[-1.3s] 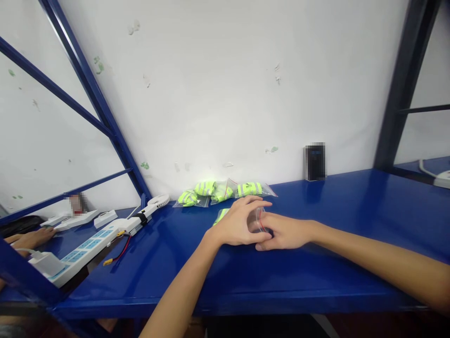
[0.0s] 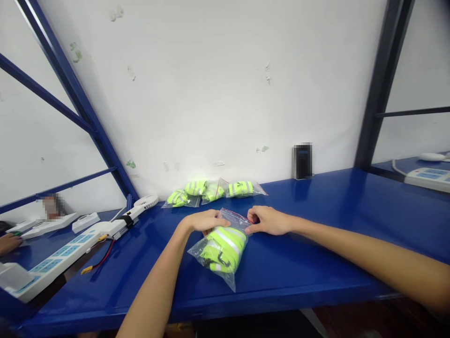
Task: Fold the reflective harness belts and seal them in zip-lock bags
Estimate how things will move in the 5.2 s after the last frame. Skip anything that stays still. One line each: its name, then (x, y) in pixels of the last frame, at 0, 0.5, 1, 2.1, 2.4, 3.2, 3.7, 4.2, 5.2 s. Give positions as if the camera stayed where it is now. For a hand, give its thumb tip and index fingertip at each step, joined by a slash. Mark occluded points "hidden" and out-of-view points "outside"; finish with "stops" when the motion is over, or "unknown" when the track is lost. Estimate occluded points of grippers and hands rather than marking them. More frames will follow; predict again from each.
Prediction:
zip-lock bag with neon reflective harness: (223, 248) (248, 239) (253, 241) (248, 238) (250, 237) (252, 239) stops
left hand: (231, 224)/(227, 226) (241, 224)/(244, 216) (236, 214)/(236, 216) (236, 209)/(236, 212) (237, 208)/(238, 210) (237, 208)/(239, 210) (239, 208)/(240, 211) (236, 206)/(238, 209) (239, 209)/(241, 213)
right hand: (246, 233)/(254, 225) (261, 218)/(250, 207) (258, 219)/(247, 212) (250, 216)/(247, 210) (246, 210)/(242, 211) (242, 209)/(240, 212) stops

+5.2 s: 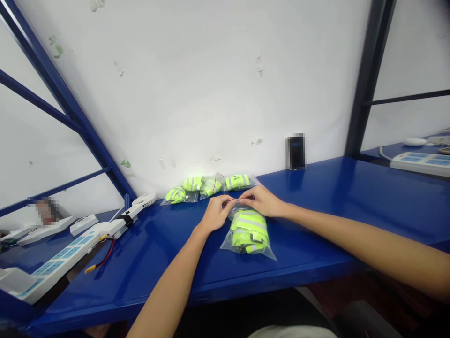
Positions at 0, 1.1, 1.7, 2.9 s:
left hand: (236, 201)/(238, 205) (237, 203)/(238, 207) (235, 206)/(236, 209) (236, 211)/(238, 211)

